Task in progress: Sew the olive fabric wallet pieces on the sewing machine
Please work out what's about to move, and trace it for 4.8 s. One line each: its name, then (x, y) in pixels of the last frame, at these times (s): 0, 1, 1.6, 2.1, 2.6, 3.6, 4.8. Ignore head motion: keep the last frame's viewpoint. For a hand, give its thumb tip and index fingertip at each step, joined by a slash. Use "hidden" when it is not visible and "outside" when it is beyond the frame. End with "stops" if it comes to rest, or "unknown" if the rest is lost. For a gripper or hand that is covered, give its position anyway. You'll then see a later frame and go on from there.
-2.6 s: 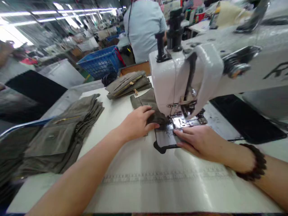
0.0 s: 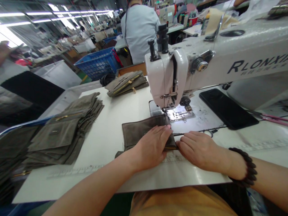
olive fabric wallet piece with zipper: (147, 138) (146, 136) (145, 132) (144, 124) (144, 119) (144, 115) (145, 116)
left hand: (165, 149)/(172, 133) (168, 148)/(172, 139) (169, 140)/(172, 132) (165, 130)/(169, 125) (166, 125)/(167, 120) (160, 119)/(165, 117) (165, 126)/(165, 126)
right hand: (181, 145)/(183, 150) (180, 154)/(174, 140) (179, 141)/(176, 140) (177, 129)/(176, 130) (177, 122)/(174, 124) (178, 128)/(188, 128) unknown

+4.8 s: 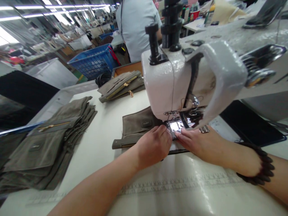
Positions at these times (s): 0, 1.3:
left hand: (169, 141)/(168, 139) (167, 134)/(166, 130)

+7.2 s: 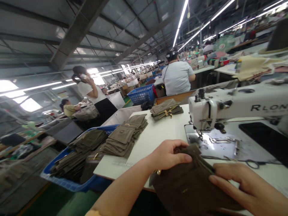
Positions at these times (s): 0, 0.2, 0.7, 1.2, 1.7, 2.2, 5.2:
olive fabric wallet piece with zipper: (191, 185) (191, 183) (195, 182) (192, 180) (189, 176) (184, 167) (187, 150)
left hand: (194, 162)/(193, 152) (195, 158)/(194, 154) (193, 154)/(190, 152) (191, 152)/(190, 152) (189, 149)/(189, 150) (193, 144)/(191, 148) (196, 132)/(200, 132)
right hand: (208, 179)/(225, 197) (208, 176)/(227, 196) (208, 172)/(227, 192) (206, 171)/(226, 189) (206, 167)/(224, 176) (217, 169)/(201, 165) (232, 157)/(219, 151)

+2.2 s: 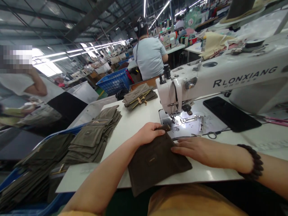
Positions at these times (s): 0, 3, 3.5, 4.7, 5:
olive fabric wallet piece with zipper: (156, 159) (162, 136) stops
left hand: (164, 132)/(163, 135) (169, 117)/(172, 115) (169, 117)/(171, 115) (170, 116)/(174, 115) (170, 117)/(173, 116)
right hand: (185, 153)/(172, 152) (197, 137)/(187, 133) (181, 132)/(177, 133) (183, 136)/(176, 135) (182, 136)/(175, 135)

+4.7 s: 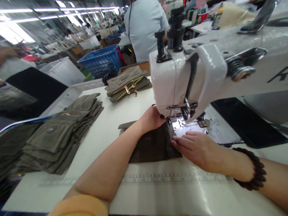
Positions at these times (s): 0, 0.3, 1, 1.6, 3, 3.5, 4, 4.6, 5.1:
olive fabric wallet piece with zipper: (152, 142) (152, 142) (152, 141) (152, 141) (155, 136) (147, 133) (142, 130) stops
right hand: (182, 149)/(172, 144) (182, 149)/(171, 144) (180, 148)/(170, 144) (181, 148)/(170, 143) (179, 140)/(172, 137) (201, 145)/(202, 141) (178, 136)/(180, 131) (180, 142)/(178, 141) (178, 146)/(178, 147)

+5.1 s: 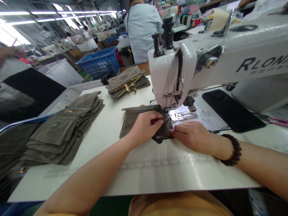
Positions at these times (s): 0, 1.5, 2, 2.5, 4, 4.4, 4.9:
olive fabric wallet piece with zipper: (142, 122) (145, 122) (144, 122) (143, 119) (143, 115) stops
left hand: (162, 121)/(165, 123) (171, 136)/(171, 134) (170, 135)/(172, 132) (168, 134)/(172, 129) (168, 127)/(171, 125) (169, 127)/(171, 126) (167, 129)/(171, 125)
right hand: (173, 134)/(174, 135) (181, 143)/(181, 144) unknown

